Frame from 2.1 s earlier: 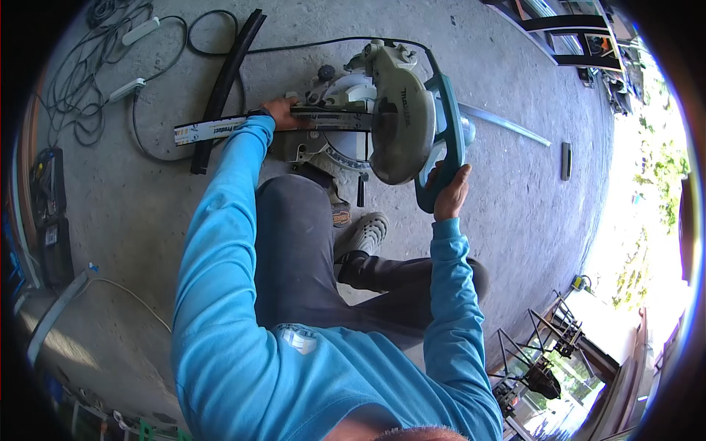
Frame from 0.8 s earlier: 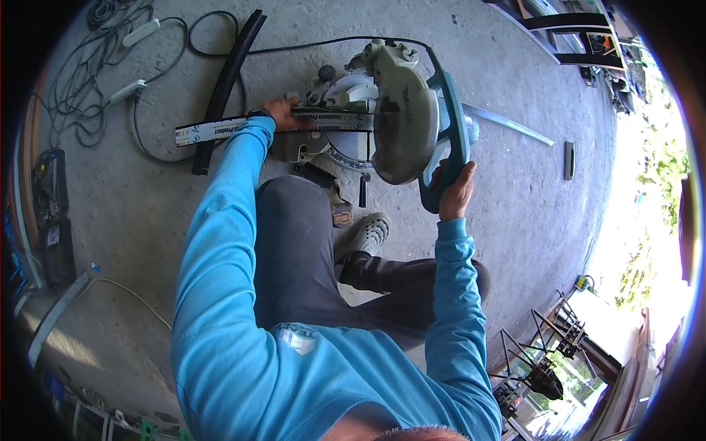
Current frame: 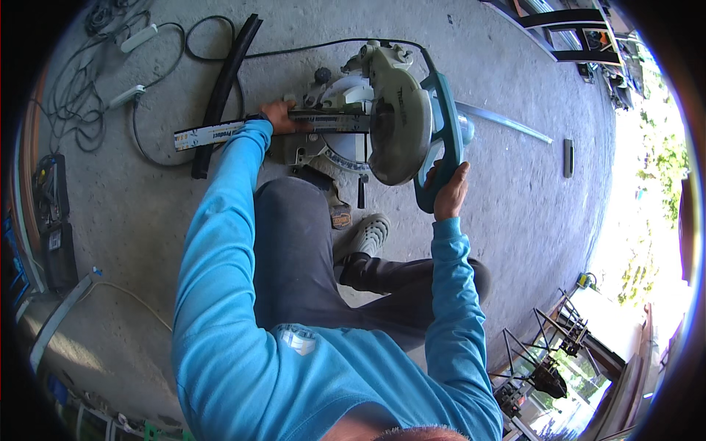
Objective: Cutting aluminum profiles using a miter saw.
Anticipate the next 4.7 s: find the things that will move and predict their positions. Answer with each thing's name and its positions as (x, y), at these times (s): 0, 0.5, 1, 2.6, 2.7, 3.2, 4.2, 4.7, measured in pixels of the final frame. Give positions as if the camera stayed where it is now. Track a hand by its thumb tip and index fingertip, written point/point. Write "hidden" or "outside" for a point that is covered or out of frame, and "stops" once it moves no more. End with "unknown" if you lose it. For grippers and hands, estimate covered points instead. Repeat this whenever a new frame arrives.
black aluminum profile with white printed film: (276, 125) (221, 156) (69, 131) (340, 217) (339, 217) (344, 207) (343, 201) (348, 205)
Makita miter saw with teal handle: (398, 121) (403, 101) (427, 120) (434, 150) (430, 147) (426, 143) (424, 124) (425, 117)
left hand: (307, 127)/(293, 108) (240, 163)/(227, 140) (48, 161)/(83, 104) (353, 217)/(342, 221) (351, 217)/(343, 222) (359, 213)/(343, 212) (357, 210)/(342, 207) (364, 215)/(344, 214)
right hand: (470, 165)/(437, 164) (516, 97)/(526, 83) (241, 152)/(244, 91) (403, 159)/(467, 112) (400, 160)/(463, 113) (425, 139)/(494, 88) (434, 124)/(459, 59) (437, 105)/(497, 56)

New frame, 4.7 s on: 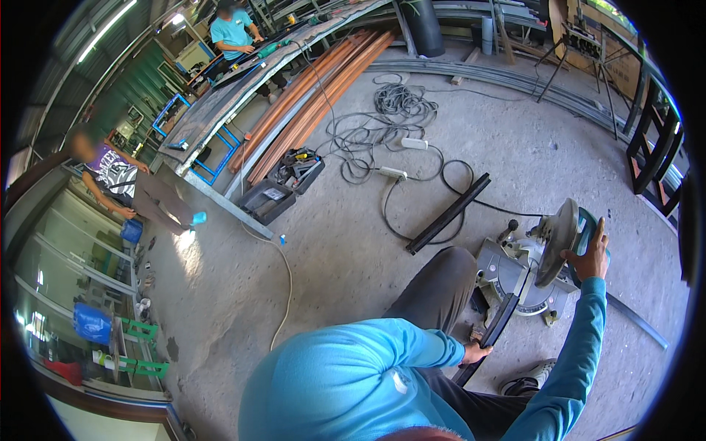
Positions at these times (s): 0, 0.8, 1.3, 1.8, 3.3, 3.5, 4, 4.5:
black aluminum profile with white printed film: (488, 340) (491, 343) (492, 344) (492, 341) (500, 339) (500, 339) (505, 338) (506, 333)
Makita miter saw with teal handle: (556, 248) (558, 247) (558, 246) (559, 244) (561, 260) (563, 260) (565, 260) (563, 253)
left hand: (494, 350)/(480, 350) (495, 352)/(481, 348) (494, 354)/(484, 348) (496, 351)/(483, 349) (506, 340)/(498, 345) (507, 343)/(499, 346) (511, 340)/(503, 345) (513, 336)/(504, 346)
right hand: (570, 259)/(607, 219) (574, 247)/(607, 214) (574, 244)/(605, 212) (575, 242)/(606, 211) (569, 229)/(599, 213) stops

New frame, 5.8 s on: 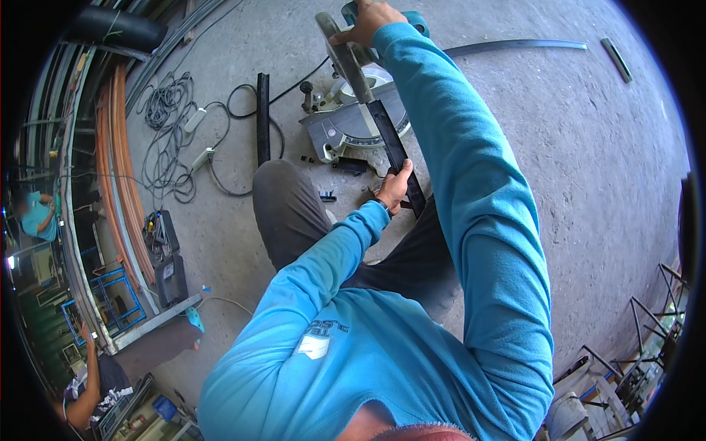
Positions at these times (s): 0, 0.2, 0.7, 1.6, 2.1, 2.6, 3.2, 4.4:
black aluminum profile with white printed film: (400, 161) (400, 161) (400, 160) (400, 160) (400, 158) (400, 158) (399, 157) (390, 175)
left hand: (406, 160)/(408, 170) (407, 159)/(411, 169) (407, 159)/(412, 170) (408, 161)/(414, 173) (408, 160)/(413, 171) (408, 160)/(413, 174) (407, 160)/(410, 171) (402, 177)/(392, 182)
right hand: (336, 38)/outside (337, 39)/outside (339, 43)/(358, 1) (340, 47)/(361, 5) (338, 47)/(362, 6) (337, 46)/(361, 7) (336, 46)/(360, 7) (345, 38)/outside

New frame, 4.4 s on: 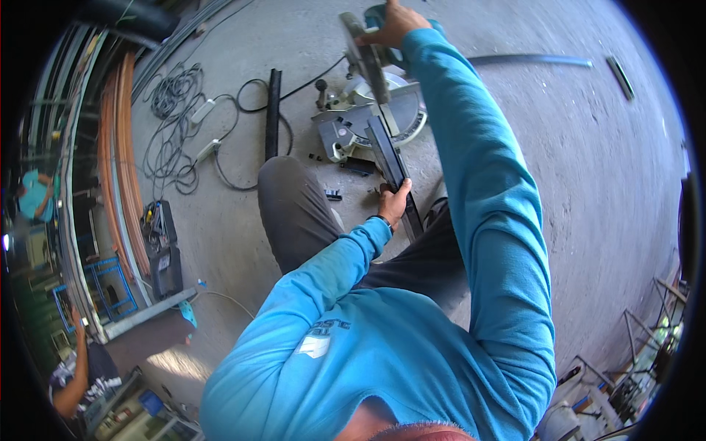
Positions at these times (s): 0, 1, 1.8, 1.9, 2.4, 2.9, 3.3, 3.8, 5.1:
black aluminum profile with white printed film: (396, 179) (256, 128) (274, 199) (278, 195) (300, 160) (316, 141) stops
Makita miter saw with teal handle: (373, 68) (397, 63) (397, 63) (397, 63) (397, 63) (400, 67) (411, 87) (411, 92) (408, 94)
left hand: (408, 181)/(397, 185) (205, 117)/(166, 126) (277, 207)/(273, 198) (279, 202)/(276, 194) (309, 149)/(308, 145) (339, 132)/(321, 124) (343, 132)/(330, 122) stops
right hand: (365, 41)/outside (303, 153)/(298, 131) (336, 154)/(341, 127) (334, 169)/(336, 149) (371, 24)/(376, 16) (386, 11)/(413, 17) (437, 42)/(428, 64) (440, 54)/(426, 75) (440, 77)/(430, 100)

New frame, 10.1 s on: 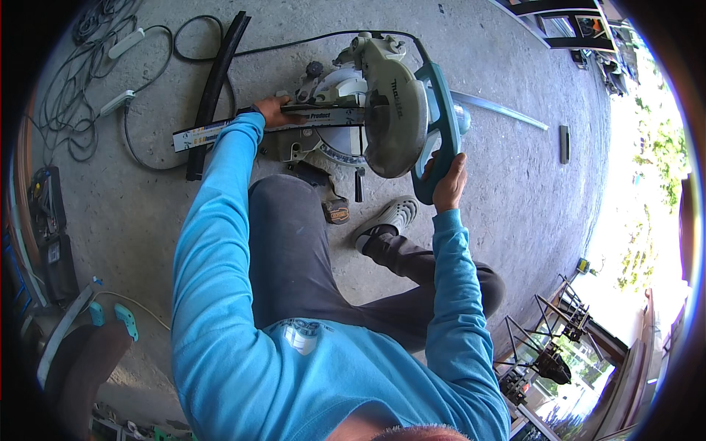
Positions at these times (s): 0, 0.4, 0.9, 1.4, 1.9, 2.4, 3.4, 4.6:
black aluminum profile with white printed film: (268, 121) (268, 121) (268, 121) (269, 121) (269, 120) (259, 128) (346, 208) (361, 195)
Makita miter saw with teal handle: (394, 112) (394, 112) (395, 111) (394, 112) (393, 111) (410, 103) (414, 104) (401, 87)
left hand: (303, 122)/(289, 105) (302, 122)/(290, 104) (302, 122)/(290, 105) (302, 122)/(290, 104) (303, 122)/(290, 105) (273, 140)/(262, 110) (358, 199)/(347, 189) (371, 197)/(369, 200)
right hand: (466, 155)/(435, 157) (466, 155)/(435, 157) (466, 155)/(435, 157) (466, 156)/(435, 158) (467, 155)/(434, 156) (505, 90)/(490, 85) (432, 85)/(496, 45) (416, 55)/(463, 14)

